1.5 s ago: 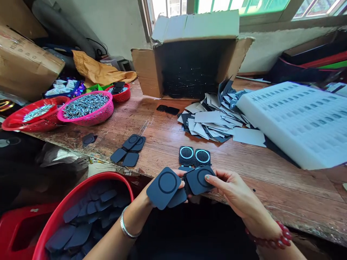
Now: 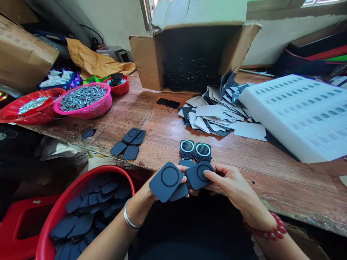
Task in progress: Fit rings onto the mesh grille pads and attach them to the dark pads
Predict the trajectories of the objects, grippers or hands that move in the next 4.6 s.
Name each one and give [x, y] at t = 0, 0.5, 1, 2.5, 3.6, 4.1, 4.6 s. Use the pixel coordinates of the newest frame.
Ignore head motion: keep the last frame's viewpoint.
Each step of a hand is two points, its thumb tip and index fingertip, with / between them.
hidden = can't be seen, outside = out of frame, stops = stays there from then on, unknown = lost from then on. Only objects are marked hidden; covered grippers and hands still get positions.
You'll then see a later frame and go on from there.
dark square cover with embossed ring: [166, 182] [166, 182] [167, 183] [166, 185] [168, 188] [122, 161] [117, 150]
dark square cover with embossed ring: [200, 176] [199, 175] [197, 168] [197, 165] [198, 173] [149, 139] [137, 137]
hinged dark pad with mesh grille: [183, 189] [183, 188] [186, 181] [187, 181] [188, 186] [142, 153] [134, 147]
left hand: [192, 179]/[200, 176] [194, 176]/[196, 176] [190, 168]/[194, 172] [189, 167]/[197, 164] [194, 171]/[196, 179] [133, 146]/[140, 147] [125, 135]/[126, 133]
right hand: [202, 170]/[199, 174] [200, 170]/[201, 176] [204, 172]/[200, 169] [211, 157]/[213, 163] [198, 157]/[199, 168] [195, 158]/[192, 156] [209, 162]/[210, 162]

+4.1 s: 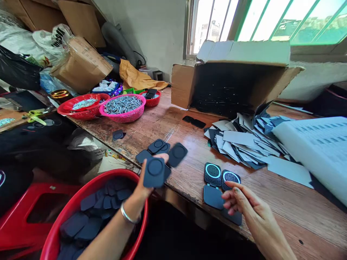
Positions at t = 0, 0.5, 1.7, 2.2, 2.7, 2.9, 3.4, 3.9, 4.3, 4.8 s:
dark square cover with embossed ring: [154, 172] [146, 158] [198, 207] [200, 206] [203, 205] [204, 204] [208, 208] stops
dark square cover with embossed ring: [176, 155] [162, 149] stops
hinged dark pad with mesh grille: [169, 167] [158, 158] stops
hinged dark pad with mesh grille: [213, 186] [213, 186] [211, 182] [185, 176] [177, 206] [184, 213] [193, 221] stops
left hand: [168, 160]/[170, 161] [156, 146]/[155, 143] [215, 191]/[211, 181] [185, 180]/[185, 171] [177, 207]/[183, 197] [185, 213]/[193, 203] [198, 216]/[205, 209] [200, 216]/[206, 209] [199, 216]/[206, 207] [199, 214]/[205, 205]
right hand: [233, 190]/[223, 185] [247, 198]/[243, 197] [209, 196]/[207, 192] unknown

